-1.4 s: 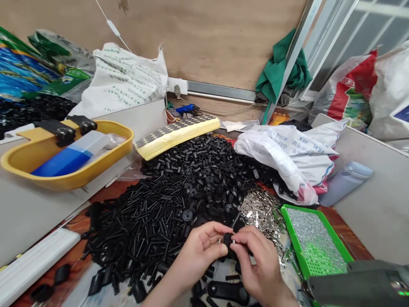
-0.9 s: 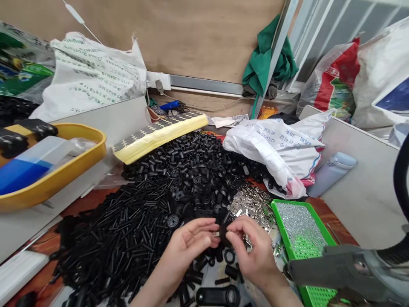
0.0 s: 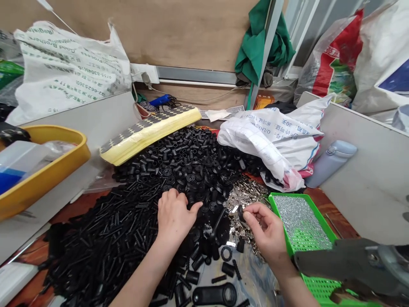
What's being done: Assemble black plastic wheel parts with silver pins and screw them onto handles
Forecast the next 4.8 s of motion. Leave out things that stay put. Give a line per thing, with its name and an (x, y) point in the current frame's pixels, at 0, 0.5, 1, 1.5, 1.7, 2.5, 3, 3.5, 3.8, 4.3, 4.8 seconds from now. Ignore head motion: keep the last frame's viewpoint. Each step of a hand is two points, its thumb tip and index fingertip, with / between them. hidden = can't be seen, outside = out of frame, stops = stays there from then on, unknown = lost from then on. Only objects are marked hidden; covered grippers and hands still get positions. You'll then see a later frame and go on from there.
black plastic wheel with silver pins: (241, 212) (244, 211) (251, 205) (253, 209) (252, 210) (212, 260) (211, 258) (210, 256) (211, 254) (206, 253) (201, 257)
left hand: (198, 201)/(187, 206) (191, 201)/(185, 207) (190, 217)/(189, 211) (224, 251)/(210, 251) (221, 250)/(213, 246) (203, 261)/(198, 247) (201, 267)/(204, 253) (203, 261)/(207, 254) (203, 258)/(208, 252) (201, 260)/(204, 252) (197, 267)/(201, 260)
right hand: (246, 212)/(245, 215) (248, 211)/(247, 214) (256, 208)/(256, 210) (259, 208)/(258, 212) (256, 210)/(255, 214) (220, 253)/(221, 265) (219, 253)/(219, 265) (216, 252)/(215, 261) (215, 247)/(213, 252) (210, 254)/(205, 243) (204, 260)/(200, 252)

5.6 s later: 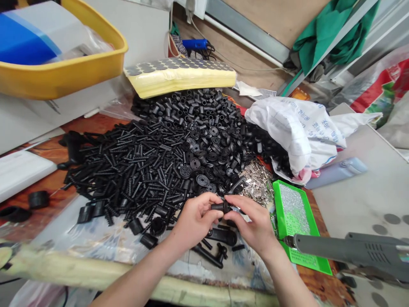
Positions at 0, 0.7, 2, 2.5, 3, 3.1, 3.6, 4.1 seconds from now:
left hand: (220, 213)/(223, 206) (219, 214)/(219, 205) (222, 214)/(221, 206) (226, 219)/(226, 193) (225, 220)/(230, 202) (224, 219)/(230, 203) (223, 223)/(230, 206) (222, 224)/(231, 211)
right hand: (227, 209)/(223, 200) (225, 211)/(221, 202) (231, 205)/(230, 210) (229, 205)/(227, 209) (229, 209)/(226, 215) (229, 209)/(227, 215) stops

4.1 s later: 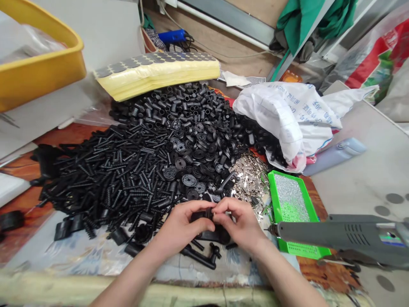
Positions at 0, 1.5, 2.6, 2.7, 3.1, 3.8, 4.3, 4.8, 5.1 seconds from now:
black plastic wheel with silver pins: (210, 214) (211, 209) (208, 205) (207, 205) (207, 209) (207, 207) (207, 209) (206, 213) (207, 207)
short black plastic sleeve: (199, 215) (202, 210) (199, 206) (198, 206) (200, 210) stops
left hand: (210, 225)/(219, 211) (207, 215)/(208, 206) (204, 212)/(204, 202) (204, 211)/(203, 202) (202, 214)/(204, 208) (204, 212)/(205, 205) (203, 215)/(205, 207) stops
right hand: (214, 214)/(214, 219) (216, 215)/(208, 195) (212, 212)/(203, 197) (212, 211)/(202, 197) (210, 212)/(201, 200) (210, 211)/(203, 200) (208, 212)/(203, 203) (212, 215)/(198, 204) (206, 211)/(203, 203)

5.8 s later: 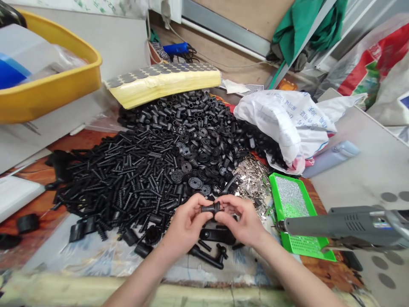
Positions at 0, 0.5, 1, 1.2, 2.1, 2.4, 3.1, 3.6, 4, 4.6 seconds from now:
black plastic wheel with silver pins: (217, 207) (216, 209) (216, 208) (216, 208) (211, 201) (214, 203) (212, 207) (211, 207) (212, 211) (214, 212)
left hand: (210, 211)/(212, 209) (212, 212)/(212, 210) (216, 210)/(210, 208) (215, 208)/(209, 207) (212, 205)/(207, 200) (214, 213)/(210, 192) (212, 218)/(215, 200) (209, 211)/(216, 199) (209, 217)/(216, 204) (213, 218)/(223, 206)
right hand: (215, 213)/(213, 207) (217, 215)/(212, 203) (214, 213)/(212, 203) (217, 212)/(210, 198) (215, 198)/(219, 204) (215, 199)/(217, 204) (217, 206)/(216, 215) (214, 205)/(215, 210) (217, 210)/(216, 218) (222, 211)/(219, 217)

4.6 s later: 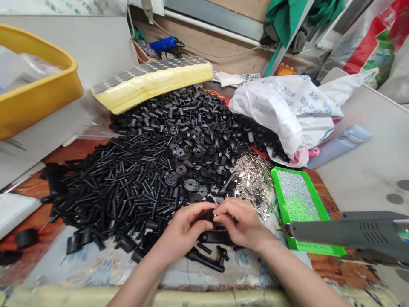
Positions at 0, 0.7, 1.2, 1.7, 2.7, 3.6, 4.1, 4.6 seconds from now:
short black plastic sleeve: (203, 216) (204, 212) (205, 210) (200, 213) stops
left hand: (210, 222)/(220, 208) (211, 218)/(213, 209) (208, 216)/(209, 206) (205, 214)/(209, 214) (207, 212)/(207, 205) (208, 211)/(204, 209) (207, 210)/(206, 205) (207, 213)/(205, 210)
right hand: (218, 214)/(216, 221) (216, 218)/(216, 210) (218, 216)/(207, 201) (211, 213)/(204, 201) (207, 214)/(203, 202) (211, 214)/(206, 202) (208, 215)/(205, 198) (211, 216)/(200, 201)

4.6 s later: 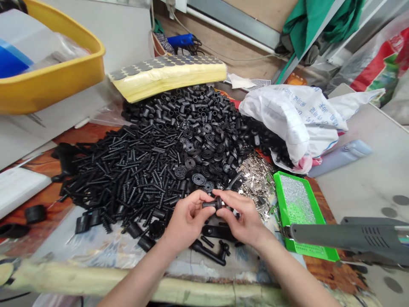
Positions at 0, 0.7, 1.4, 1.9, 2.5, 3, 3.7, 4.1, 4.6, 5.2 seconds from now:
short black plastic sleeve: (209, 205) (214, 209) (217, 207) (217, 205) (212, 208) (209, 206) (207, 207) (207, 208) (206, 208) (205, 204)
left hand: (216, 207)/(213, 205) (220, 213)/(217, 211) (226, 210)/(220, 208) (223, 205)/(217, 207) (220, 208)/(213, 206) (218, 206)/(210, 205) (216, 209)/(210, 208) (216, 205)/(210, 209) (213, 200)/(204, 211) (211, 196)/(206, 205)
right hand: (219, 210)/(210, 194) (221, 213)/(214, 200) (220, 216)/(214, 202) (222, 213)/(217, 198) (218, 214)/(215, 200) (217, 215)/(214, 197) (207, 222)/(213, 206) (208, 219)/(214, 205) (207, 218)/(213, 207) (208, 221)/(214, 203)

